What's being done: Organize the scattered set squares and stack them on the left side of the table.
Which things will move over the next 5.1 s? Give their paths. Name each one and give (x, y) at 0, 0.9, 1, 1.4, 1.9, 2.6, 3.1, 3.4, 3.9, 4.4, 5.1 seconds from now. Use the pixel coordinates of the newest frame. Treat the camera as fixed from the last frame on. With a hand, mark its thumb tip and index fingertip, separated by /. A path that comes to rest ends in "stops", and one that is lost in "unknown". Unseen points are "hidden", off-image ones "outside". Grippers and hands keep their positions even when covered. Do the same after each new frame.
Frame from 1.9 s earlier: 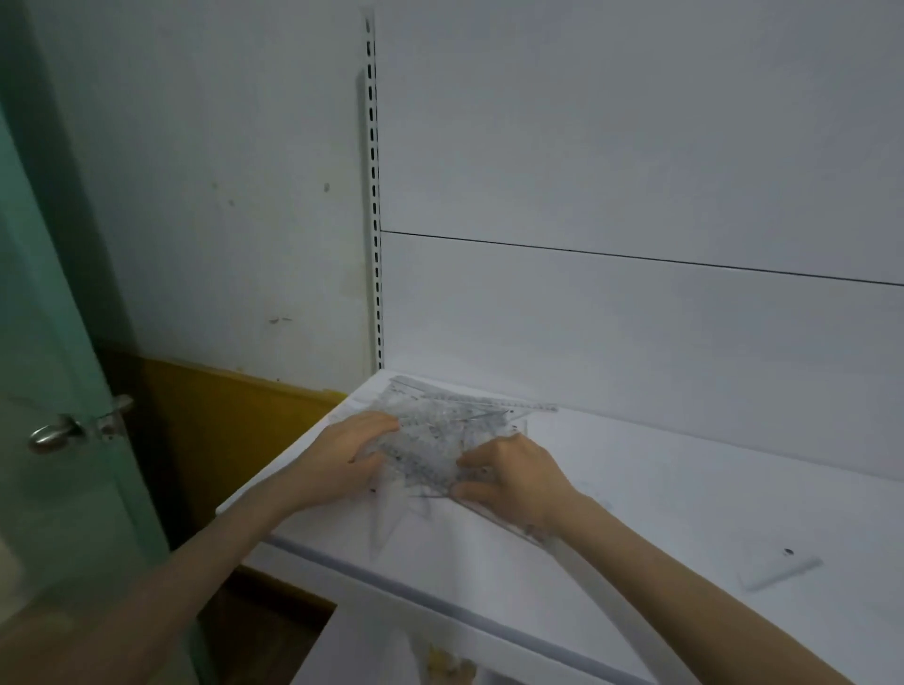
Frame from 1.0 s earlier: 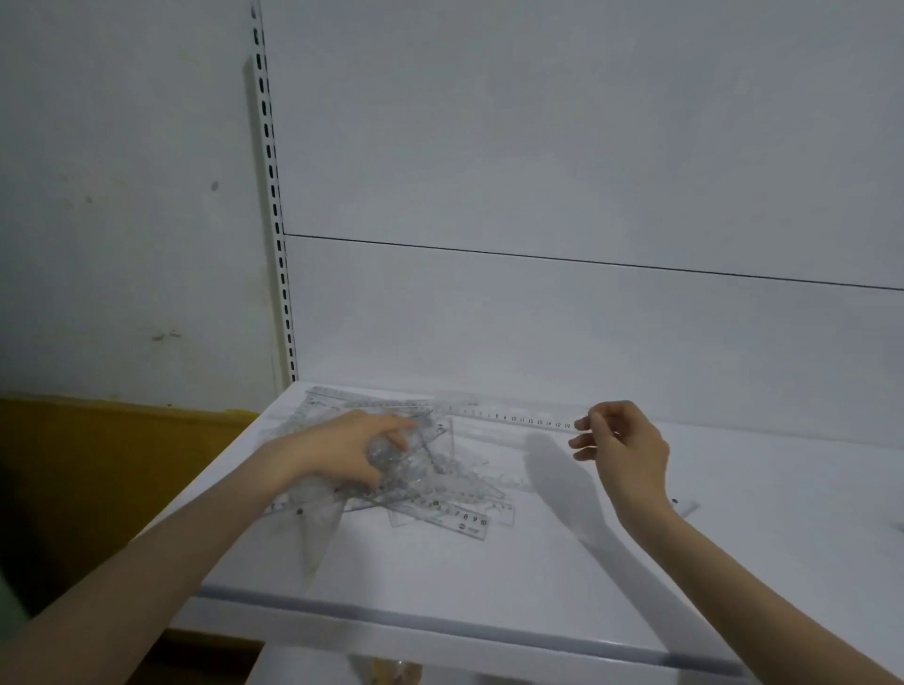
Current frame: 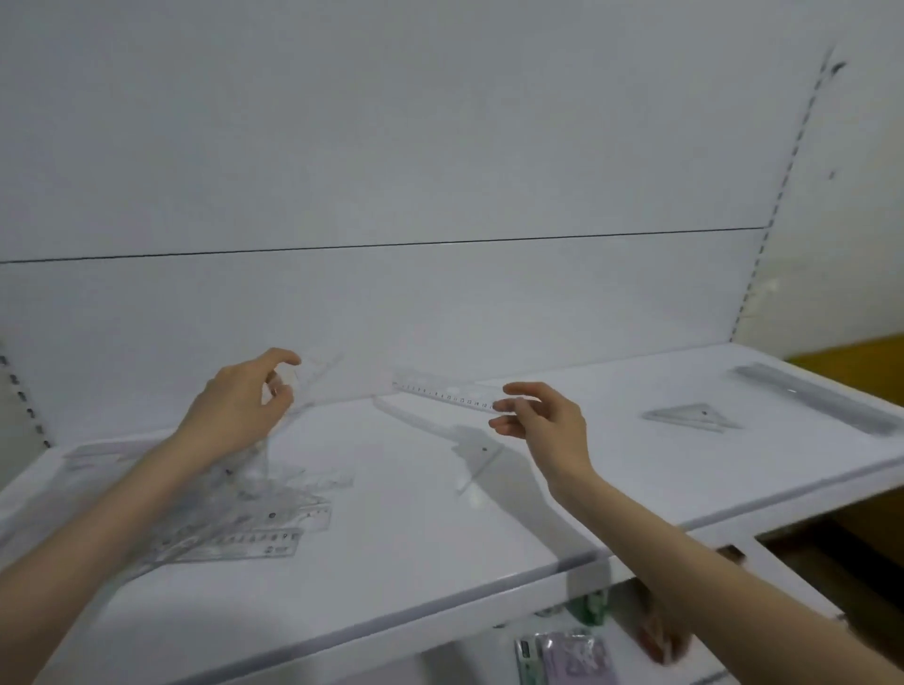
clear straight ruler: (452, 395) (852, 391) (862, 390) hidden hidden hidden hidden hidden hidden hidden hidden
clear straight ruler: (304, 384) (736, 380) (759, 387) (844, 392) (823, 393) hidden hidden hidden hidden hidden hidden
clear plastic set square: hidden hidden hidden hidden hidden hidden hidden hidden (65, 600) (53, 588) (14, 564)
clear plastic set square: hidden hidden hidden hidden hidden hidden hidden hidden hidden (191, 507) (151, 481)
left hand: (291, 388)/(302, 365) (712, 404)/(718, 375) (728, 405)/(739, 380) (822, 401)/(835, 387) (726, 375)/(731, 355) (674, 371)/(674, 361) (407, 446)/(407, 443) (84, 608)/(95, 608) (138, 586)/(86, 545) (47, 588)/(55, 543) outside
right hand: (525, 407)/(506, 393) (882, 418)/(863, 415) (886, 416)/(869, 420) (863, 407)/(842, 387) (864, 390)/(837, 379) (841, 360)/(812, 343) (542, 377)/(514, 369) (317, 477)/(302, 480) (180, 532)/(190, 490) (218, 517)/(209, 478) (190, 444)/(192, 446)

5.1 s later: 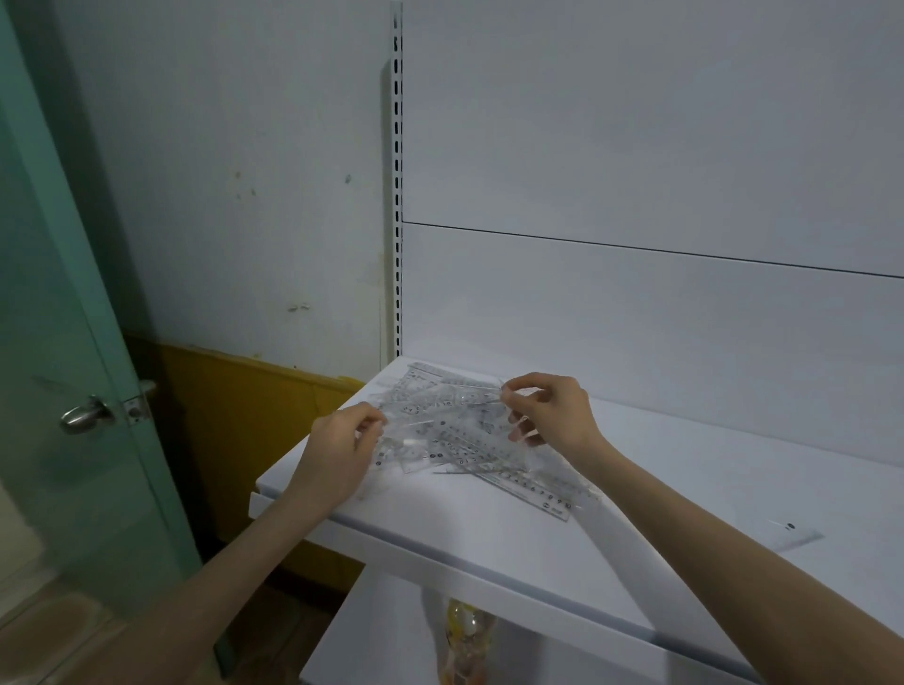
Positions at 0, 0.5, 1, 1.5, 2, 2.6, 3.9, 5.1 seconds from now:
clear plastic set square: (397, 428) (561, 391) outside outside outside outside (791, 558) (791, 558)
clear plastic set square: (487, 410) (658, 476) outside outside outside outside stops
left hand: (378, 419)/(385, 418) (526, 413)/(530, 423) outside outside outside outside (571, 542)/(567, 523) (448, 440)/(466, 406)
right hand: (504, 391)/(503, 394) (647, 487)/(633, 444) outside outside outside outside (593, 551)/(576, 504) (515, 426)/(537, 415)

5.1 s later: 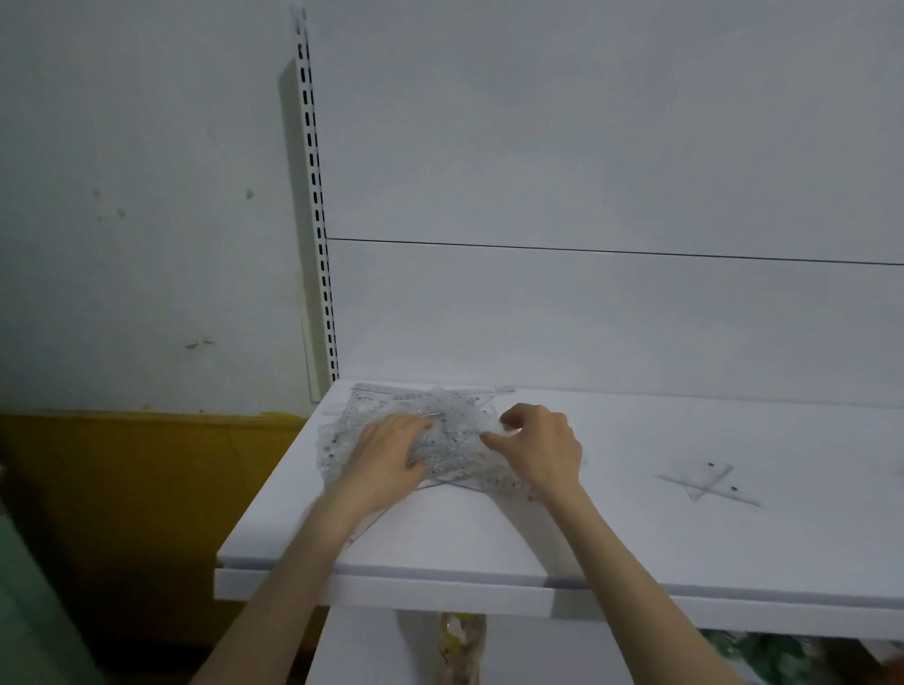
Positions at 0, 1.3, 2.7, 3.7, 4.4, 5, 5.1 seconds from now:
clear plastic set square: (421, 441) (581, 429) outside outside stops
clear straight ruler: (487, 431) (662, 434) outside outside hidden hidden hidden
left hand: (423, 457)/(433, 419) (580, 462)/(582, 426) outside outside (846, 458)/(829, 436) (404, 530)/(399, 512) (367, 507)/(364, 490)
right hand: (487, 429)/(502, 414) (693, 492)/(696, 443) outside outside outside (524, 484)/(506, 460) (472, 470)/(465, 442)

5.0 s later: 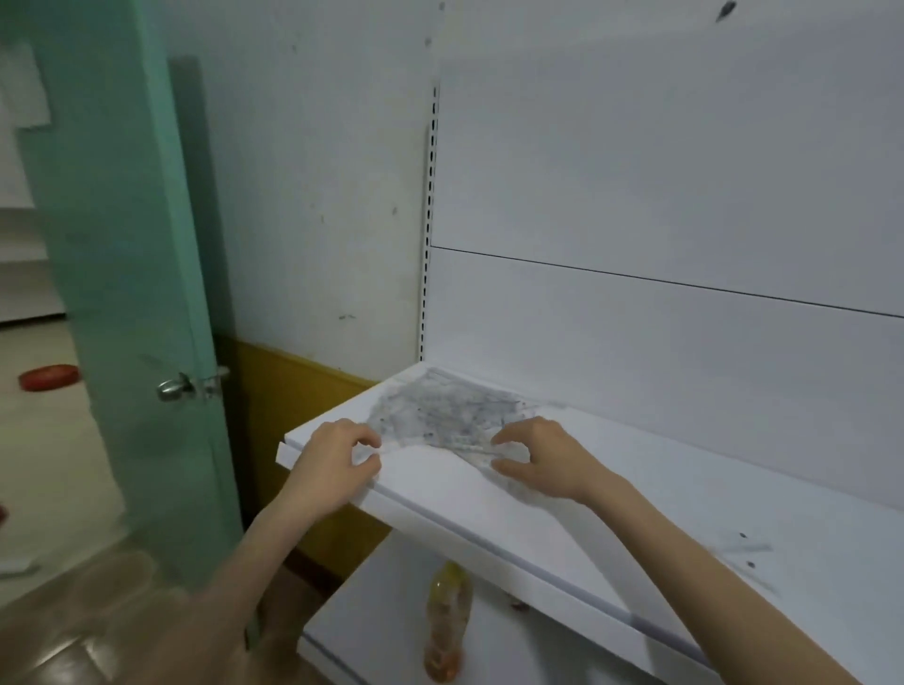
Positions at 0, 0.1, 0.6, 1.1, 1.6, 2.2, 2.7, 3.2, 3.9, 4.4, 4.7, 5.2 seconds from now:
clear set square with bold numbers: hidden hidden (441, 408) (472, 399) (537, 382) (751, 512) (710, 525) (740, 552) stops
clear plastic set square: hidden hidden hidden (443, 426) (476, 398) (579, 455) (660, 505) (717, 545) hidden hidden hidden hidden
clear plastic set square: hidden hidden hidden hidden hidden hidden hidden hidden hidden (425, 429) (403, 426) (397, 422)
clear straight ruler: hidden hidden hidden hidden hidden hidden hidden hidden hidden (509, 444) (523, 440) (501, 393)
left hand: (380, 449)/(384, 438) (370, 431)/(374, 421) (408, 409)/(417, 386) (423, 402)/(417, 414) (436, 384)/(432, 397) (557, 416)/(542, 436) (613, 452)/(585, 472) (602, 504)/(567, 506) (431, 435)/(433, 417) (416, 429)/(428, 411) (395, 443)/(408, 408) (387, 400)/(385, 411)
right hand: (493, 459)/(494, 441) (460, 437)/(472, 419) (435, 417)/(451, 431) (491, 399)/(490, 404) (558, 403)/(555, 404) (815, 555)/(794, 526) (695, 535)/(715, 479) (792, 584)/(787, 552) (497, 456)/(515, 456) (556, 485)/(539, 460) (557, 443)/(543, 433) (532, 426)/(517, 415)

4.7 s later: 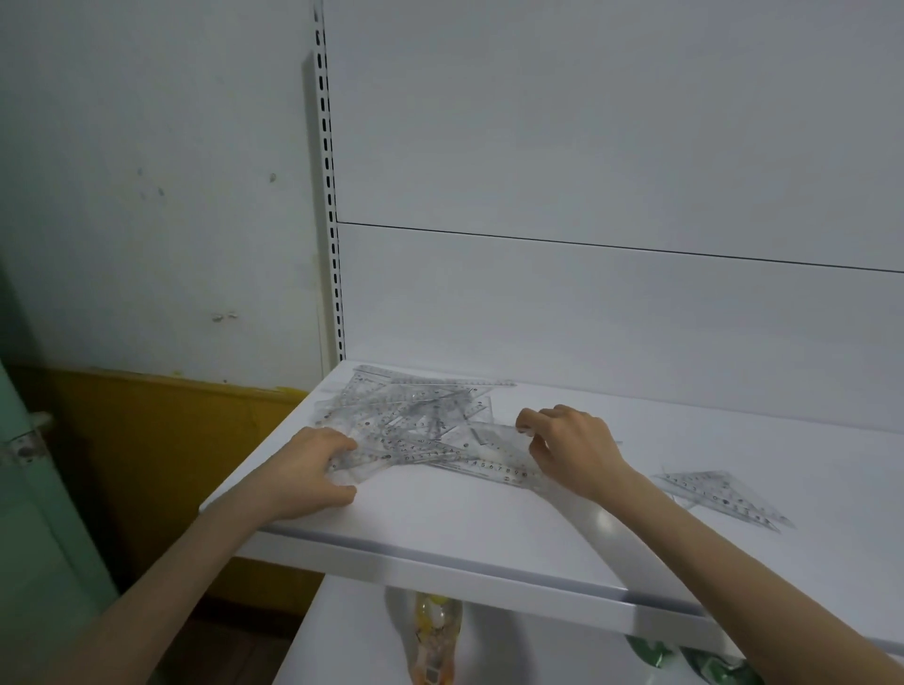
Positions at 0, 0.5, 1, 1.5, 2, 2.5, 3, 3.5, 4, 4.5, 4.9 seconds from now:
clear plastic set square: (360, 455) (360, 453) (498, 398) (825, 461) outside outside outside outside stops
clear straight ruler: (506, 439) (481, 396) (624, 410) outside outside outside outside hidden hidden hidden hidden
left hand: (362, 482)/(363, 432) (346, 434)/(343, 447) (495, 368)/(489, 390) (877, 476)/(861, 485) outside outside outside (746, 526)/(703, 449) (471, 515)/(463, 501) (408, 465)/(372, 424) (371, 471)/(365, 432)
right hand: (545, 435)/(525, 427) (525, 427)/(503, 416) (669, 466)/(636, 435) outside outside outside outside (808, 487)/(787, 473) (729, 455)/(686, 446) (438, 469)/(432, 431) (438, 457)/(446, 460)

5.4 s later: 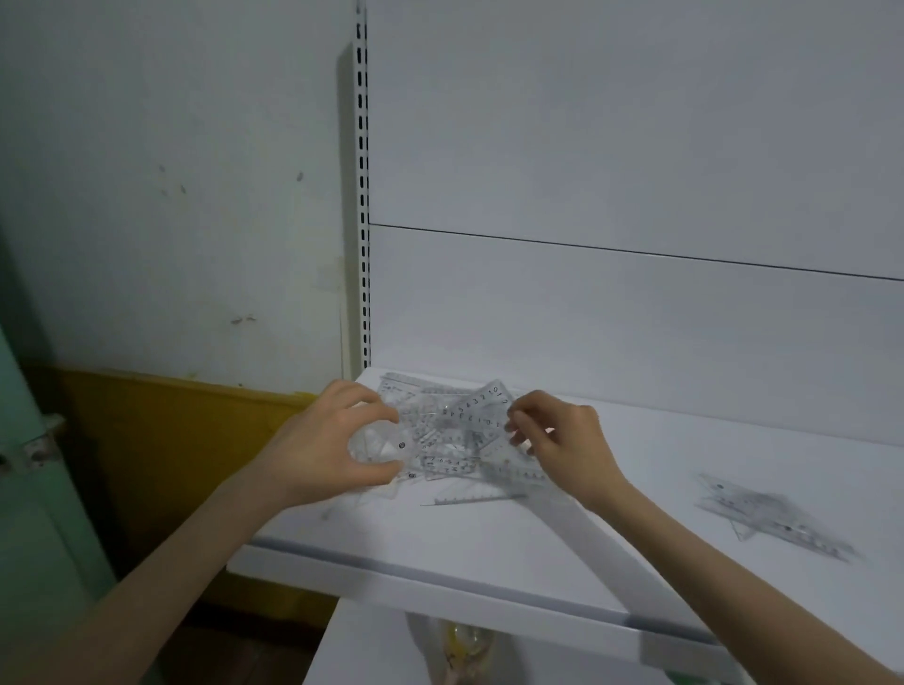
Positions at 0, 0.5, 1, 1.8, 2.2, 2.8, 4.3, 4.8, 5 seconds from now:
clear plastic set square: (381, 442) (572, 384) (709, 442) outside outside outside hidden hidden hidden
clear set square with bold numbers: (489, 410) (657, 443) (869, 533) (764, 508) stops
clear plastic set square: hidden hidden hidden hidden hidden hidden (369, 454) (375, 440) (393, 431)
clear plastic measuring tool: hidden hidden hidden hidden hidden hidden (481, 459) (501, 455) (514, 436)
left hand: (404, 463)/(407, 416) (567, 386)/(578, 373) (718, 485)/(714, 469) outside outside outside (378, 473)/(372, 433) (358, 437)/(371, 436) (379, 426)/(392, 426)
right hand: (518, 413)/(511, 422) (705, 462)/(692, 466) outside outside outside outside (471, 478)/(477, 455) (476, 438)/(482, 442) (505, 401)/(504, 413)

